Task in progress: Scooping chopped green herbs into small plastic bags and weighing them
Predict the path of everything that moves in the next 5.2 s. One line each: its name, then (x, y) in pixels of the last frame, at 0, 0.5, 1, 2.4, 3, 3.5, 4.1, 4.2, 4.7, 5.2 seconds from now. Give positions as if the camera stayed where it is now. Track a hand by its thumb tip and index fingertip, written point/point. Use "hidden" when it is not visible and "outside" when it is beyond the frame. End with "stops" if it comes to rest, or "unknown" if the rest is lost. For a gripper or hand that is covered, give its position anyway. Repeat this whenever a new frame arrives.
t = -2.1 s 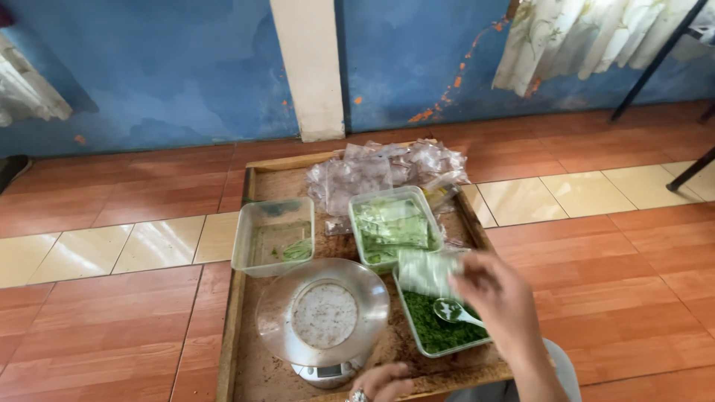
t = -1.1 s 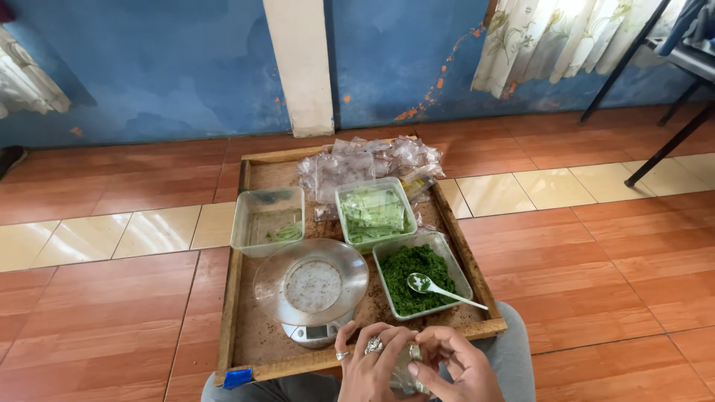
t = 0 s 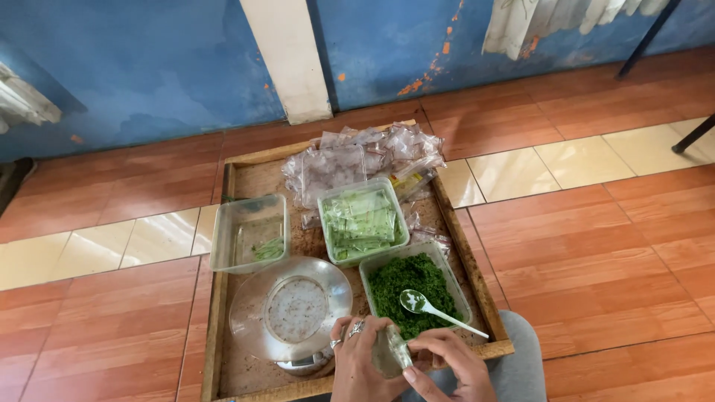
small clear plastic bag: (391, 351) (386, 345) (378, 354) (388, 380) (401, 343) (417, 342) (378, 350) (379, 352) (384, 360) (393, 359)
white plastic spoon: (437, 313) (437, 313) (437, 313) (437, 313) (437, 313) (437, 313) (437, 313) (440, 313) (455, 279) (440, 268)
left hand: (416, 364)/(394, 328) (401, 358)/(384, 331) (392, 361)/(379, 335) (401, 384)/(391, 355) (394, 343)/(396, 330) (414, 329)/(425, 328) (409, 336)/(401, 338) (408, 338)/(403, 340) (416, 347)/(411, 339) (429, 356)/(408, 331)
right hand: (408, 365)/(407, 343) (400, 353)/(403, 335) (382, 362)/(382, 343) (384, 393)/(386, 387) (404, 358)/(407, 361) (409, 370)/(417, 360) (462, 354)/(471, 331) (461, 338)/(464, 331) (461, 289)/(459, 280) (445, 273)/(440, 269)

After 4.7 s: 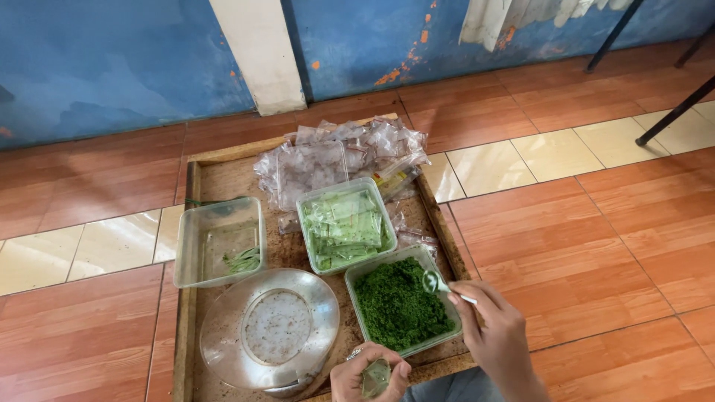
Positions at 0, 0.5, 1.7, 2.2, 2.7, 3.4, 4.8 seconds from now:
small clear plastic bag: (374, 377) (382, 373) (378, 375) (380, 378) (380, 378) (379, 368) (400, 316)
white plastic spoon: (449, 290) (430, 276) (410, 318) (411, 322) (415, 316) (429, 305) (463, 283)
left hand: (407, 361)/(401, 352) (421, 368)/(396, 342) (412, 360)/(399, 353) (411, 363)/(399, 357) (412, 365)/(399, 354) (409, 357)/(395, 350) (423, 318)/(406, 313)
right hand: (454, 299)/(450, 289) (435, 280)/(429, 275) (409, 325)/(405, 317) (419, 329)/(413, 323) (429, 335)/(420, 335) (427, 299)/(426, 306) (482, 270)/(474, 274)

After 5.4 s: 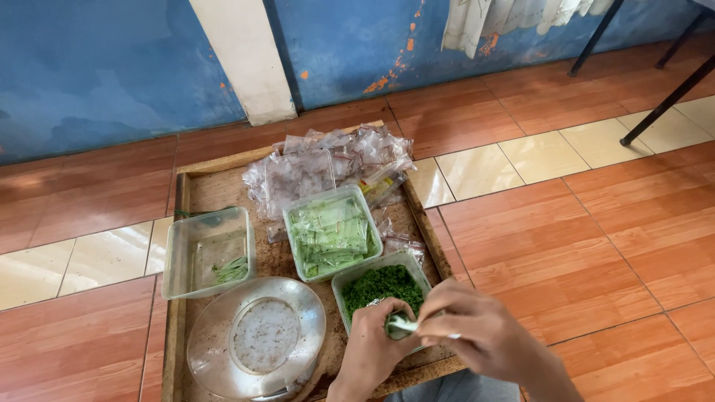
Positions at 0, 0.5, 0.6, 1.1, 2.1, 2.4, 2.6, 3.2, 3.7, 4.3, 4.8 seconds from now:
small clear plastic bag: (398, 325) (398, 334) (396, 334) (382, 327) (361, 323) (371, 322) (374, 324) (373, 324) (370, 324) stops
white plastic spoon: (417, 328) (412, 338) (425, 331) (447, 297) (413, 312) (424, 304) (438, 296) (436, 300) (433, 299) (433, 300) (416, 308)
left hand: (430, 336)/(416, 323) (436, 342)/(418, 328) (426, 336)/(414, 325) (408, 326)/(400, 322) (389, 312)/(379, 311) (395, 312)/(385, 312) (396, 315)/(387, 311) (396, 316)/(387, 312) (395, 316)/(386, 313) stops
right hand: (421, 338)/(418, 338) (412, 348)/(414, 345) (431, 338)/(432, 335) (459, 298)/(457, 296) (417, 305)/(413, 311) (435, 296)/(433, 300) (451, 288)/(449, 292) (449, 289)/(447, 295) (447, 290)/(444, 294) (452, 287)/(448, 291) (423, 298)/(420, 300)

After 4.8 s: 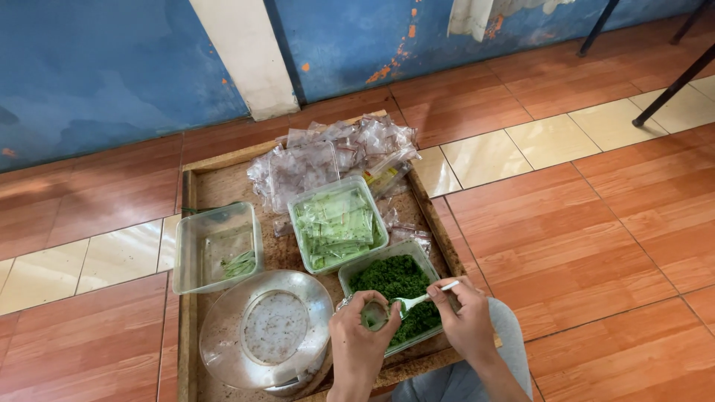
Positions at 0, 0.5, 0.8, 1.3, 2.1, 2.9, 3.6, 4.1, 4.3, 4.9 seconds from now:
small clear plastic bag: (373, 316) (375, 315) (391, 314) (407, 323) (400, 314) (366, 304) (382, 304) (402, 300) (405, 306) (398, 307)
white plastic spoon: (423, 298) (432, 291) (456, 273) (423, 324) (452, 291) (426, 287) (449, 274) (440, 282) (419, 308) (420, 308)
left hand: (400, 307)/(389, 305) (399, 308)/(391, 306) (412, 314)/(404, 313) (435, 335)/(428, 319) (423, 312)/(415, 303) (395, 297)/(385, 296) (405, 302)/(396, 297) (422, 304)/(409, 288) (433, 312)/(421, 299) (422, 308)/(418, 296)
right hand: (431, 289)/(428, 290) (447, 279)/(443, 279) (484, 262)/(480, 261) (432, 325)/(428, 333) (470, 288)/(465, 292) (437, 281)/(433, 284) (473, 263)/(468, 266) (454, 275)/(449, 279) (425, 315)/(423, 318) (410, 321)/(413, 329)

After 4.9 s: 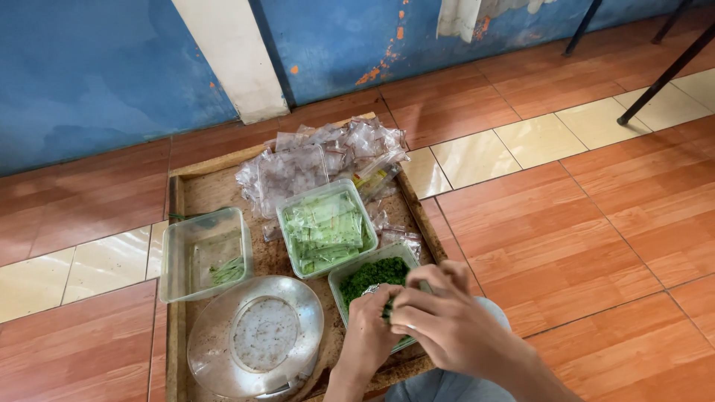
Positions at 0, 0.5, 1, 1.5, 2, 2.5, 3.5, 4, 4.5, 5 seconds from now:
small clear plastic bag: (388, 308) (389, 312) (371, 306) (362, 340) (362, 305) (361, 302) (392, 307) (394, 298) (383, 305) (371, 305)
white plastic spoon: (408, 309) (407, 309) (452, 281) (427, 299) (420, 299) (418, 304) (402, 317) (397, 323) (469, 276) (413, 311)
left hand: (411, 308)/(407, 297) (417, 312)/(406, 297) (395, 302)/(386, 294) (334, 318)/(327, 304) (392, 299)/(383, 297) (389, 298)/(380, 295) (414, 313)/(403, 270) (414, 319)/(402, 279) (407, 304)/(386, 267) (383, 281)/(347, 251)
right hand: (398, 323)/(401, 331) (410, 312)/(409, 316) (472, 279)/(467, 279) (434, 295)/(432, 298) (427, 287)/(423, 294) (425, 286)/(422, 300) (407, 322)/(405, 328) (397, 323)/(398, 326) (502, 282)/(489, 277) (400, 343)/(402, 308)

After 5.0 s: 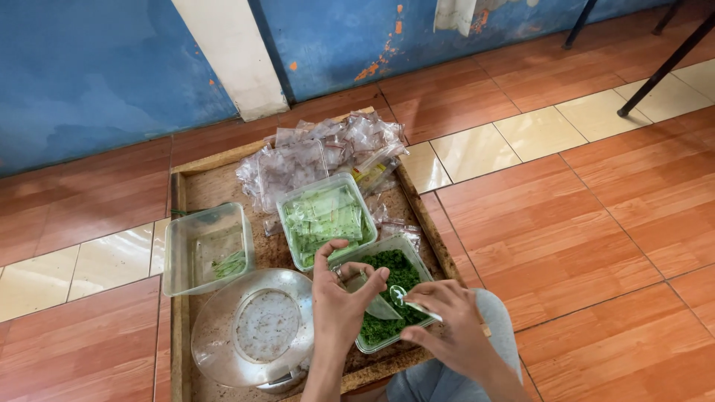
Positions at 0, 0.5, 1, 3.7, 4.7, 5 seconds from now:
small clear plastic bag: (372, 297) (401, 274) (413, 297) (239, 315) hidden hidden
white plastic spoon: (414, 304) (432, 292) stops
left hand: (384, 273)/(348, 244) (400, 302)/(372, 255) (406, 323)/(395, 286) (433, 340)/(433, 324) (422, 356)/(427, 330) (402, 352)/(403, 334)
right hand: (401, 334)/(403, 300) (413, 298)/(411, 285) (425, 296)/(422, 287) (241, 288)/(238, 286) (221, 256)/(223, 236) (352, 238)/(346, 227)

